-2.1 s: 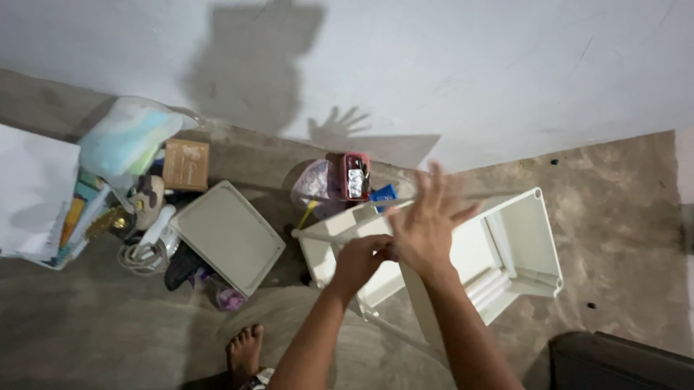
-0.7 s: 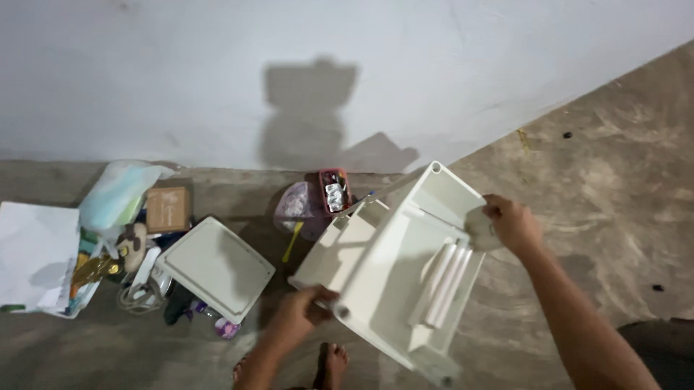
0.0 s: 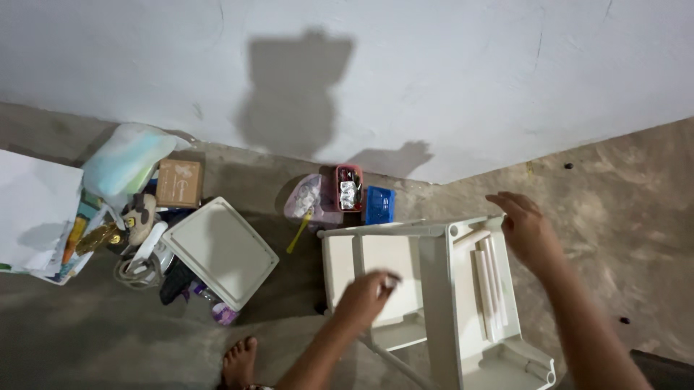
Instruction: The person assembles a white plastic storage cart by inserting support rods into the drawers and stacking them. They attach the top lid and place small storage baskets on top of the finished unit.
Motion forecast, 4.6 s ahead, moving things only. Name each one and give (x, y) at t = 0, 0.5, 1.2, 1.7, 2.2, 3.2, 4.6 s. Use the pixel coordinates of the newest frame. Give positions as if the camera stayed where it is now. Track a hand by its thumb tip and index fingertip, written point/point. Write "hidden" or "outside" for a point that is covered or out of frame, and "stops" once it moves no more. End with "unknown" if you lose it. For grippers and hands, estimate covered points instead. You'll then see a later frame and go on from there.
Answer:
white plastic storage cart: (434, 298) (431, 297) (428, 302) (425, 292) (435, 295) (459, 275) (494, 286)
left hand: (390, 293)/(398, 283) (423, 233)/(429, 221) (417, 232)/(419, 222) (415, 232)/(418, 222) (411, 228)/(413, 219) (420, 308)/(398, 265) (448, 253)/(433, 239)
right hand: (504, 219)/(490, 201) (445, 227)/(441, 221) (478, 175)/(502, 142) (543, 176)/(566, 123) (435, 179)/(449, 154) (522, 319)/(519, 323) (526, 161)/(507, 182)

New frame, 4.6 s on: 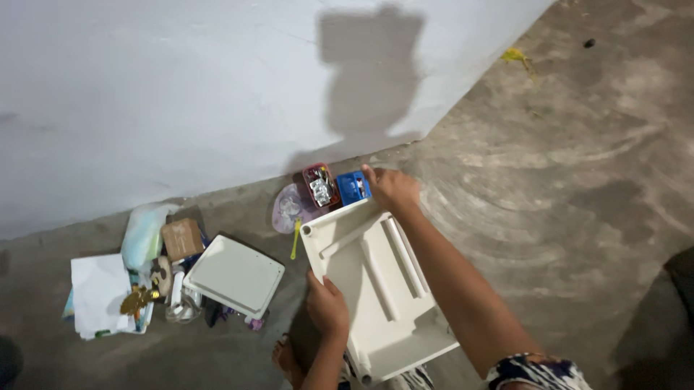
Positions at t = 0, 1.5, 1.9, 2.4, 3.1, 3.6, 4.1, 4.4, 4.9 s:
white plastic storage cart: (374, 287) (370, 273) (382, 272) (393, 286) (387, 301) (387, 303) (386, 301) (387, 305) (383, 332)
white plastic support rod: (410, 255) (410, 255) (410, 255) (410, 255) (410, 255) (410, 255) (368, 292) (364, 276) (346, 296)
left hand: (326, 276)/(313, 268) (357, 353)/(347, 333) (327, 324)/(330, 305) (316, 307)/(308, 285) (300, 322)/(302, 296) (299, 311)/(302, 293) (298, 309)/(300, 292) (300, 311)/(297, 291) (284, 317)/(287, 300)
right hand: (366, 164)/(376, 178) (444, 315)/(447, 302) (424, 345)/(430, 339) (360, 353)/(360, 347) (313, 334)/(310, 324) (380, 304)/(388, 290) (381, 311)/(382, 299) (362, 306)/(370, 293) (334, 317)/(338, 302)

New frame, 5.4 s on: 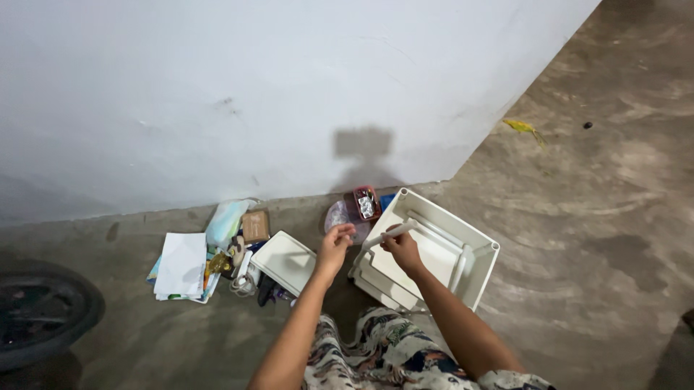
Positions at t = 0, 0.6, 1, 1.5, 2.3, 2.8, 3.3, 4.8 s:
white plastic support rod: (388, 234) (370, 234) (364, 236) (363, 233) (362, 228) (358, 217) (373, 247) (373, 247)
white plastic support rod: (434, 239) (434, 239) (434, 239) (434, 239) (434, 239) (414, 241) (417, 210) hidden
left hand: (348, 237)/(352, 228) (379, 238)/(373, 224) (367, 238)/(365, 229) (350, 229)/(354, 227) (361, 237)/(361, 229) (351, 228)/(356, 223) (372, 200)/(375, 197) (424, 201)/(428, 186)
right hand: (384, 236)/(387, 233) (366, 246)/(366, 245) (364, 249)/(364, 233) (336, 226)/(335, 200) (422, 241)/(427, 231) (432, 257)/(434, 247) (432, 222)/(435, 214) (410, 165)/(427, 146)

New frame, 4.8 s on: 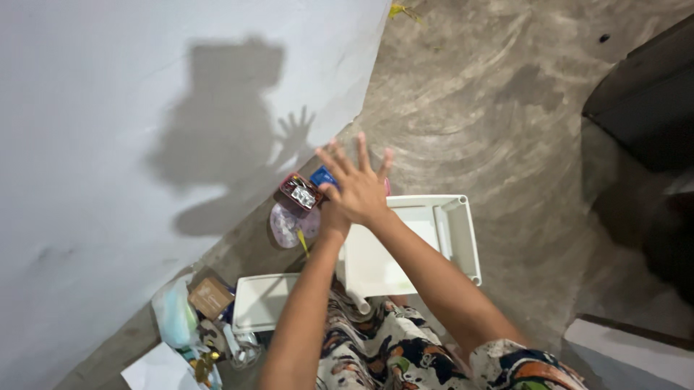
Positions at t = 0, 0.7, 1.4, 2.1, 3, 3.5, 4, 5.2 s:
white plastic support rod: hidden hidden (338, 193) (331, 203) stops
white plastic support rod: (372, 208) (372, 208) (372, 208) (420, 230) (471, 196) (459, 196) (461, 199) hidden
white plastic support rod: (442, 232) (442, 232) (442, 232) (442, 232) (442, 232) (442, 232) (442, 232) (420, 243)
left hand: (355, 192)/(348, 174) (349, 197)/(347, 189) (342, 201)/(341, 193) (340, 207)/(309, 174) (452, 199)/(457, 183) (467, 201)/(472, 185) (468, 202)/(464, 191) (426, 239)/(408, 226)
right hand: (318, 186)/(320, 150) (310, 183)/(314, 148) (381, 227)/(378, 207) (410, 233)/(413, 222) (464, 201)/(466, 191) (451, 208)/(451, 196) (487, 146)/(496, 112) (432, 183)/(435, 159)

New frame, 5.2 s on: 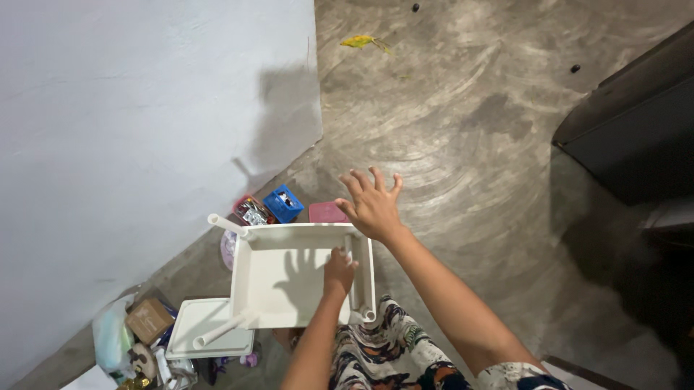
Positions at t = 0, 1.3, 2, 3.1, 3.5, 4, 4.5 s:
white plastic support rod: (350, 265) (369, 301) (387, 306) (374, 308) hidden hidden hidden
left hand: (356, 262)/(340, 247) (374, 303)/(372, 284) (351, 296)/(355, 281) (370, 306)/(379, 296) (370, 306)/(380, 294) (369, 308)/(370, 302) (379, 311)/(383, 288)
right hand: (336, 202)/(344, 177) (362, 314)/(359, 287) (393, 295)/(396, 294) (360, 316)/(366, 304) (355, 311)/(370, 255) (350, 311)/(362, 247) (333, 303)/(344, 256)

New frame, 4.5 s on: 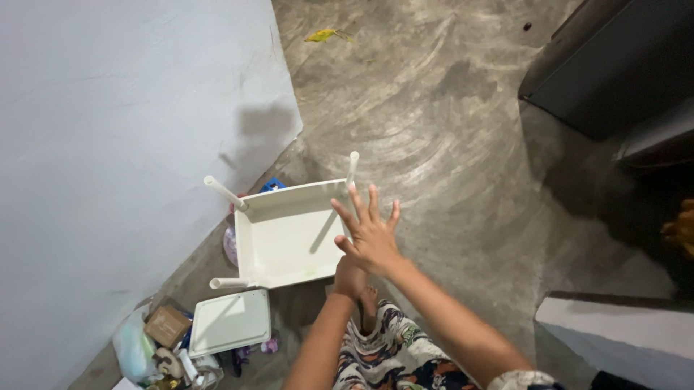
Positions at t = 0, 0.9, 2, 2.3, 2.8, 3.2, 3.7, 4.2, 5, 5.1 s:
white plastic storage cart: (295, 233) (295, 233) (293, 231) (290, 229) (290, 231) (296, 232) (312, 230) (289, 231) stops
white plastic support rod: (230, 283) (230, 283) (232, 284) (231, 282) (222, 273) (234, 269) (266, 283) (251, 300) hidden hidden
white plastic support rod: hidden (373, 255) (363, 252) (364, 250) (364, 241) (373, 229) (399, 214) (371, 203) stops
left hand: (376, 249)/(377, 230) (369, 261)/(373, 249) (207, 264)/(228, 279) (208, 266)/(223, 285) (228, 264)/(221, 259) (242, 270)/(237, 263) (271, 282)/(266, 273) (257, 296)/(253, 290) (255, 294)/(257, 294) (260, 296)/(261, 295)
right hand: (330, 236)/(333, 196) (389, 223)/(385, 248) (367, 233)/(374, 251) (375, 229)/(383, 251) (359, 232)/(362, 227) (372, 232)/(371, 225) (395, 217)/(394, 211) (376, 209)/(371, 200) (372, 206)/(370, 199) (378, 206)/(378, 202)

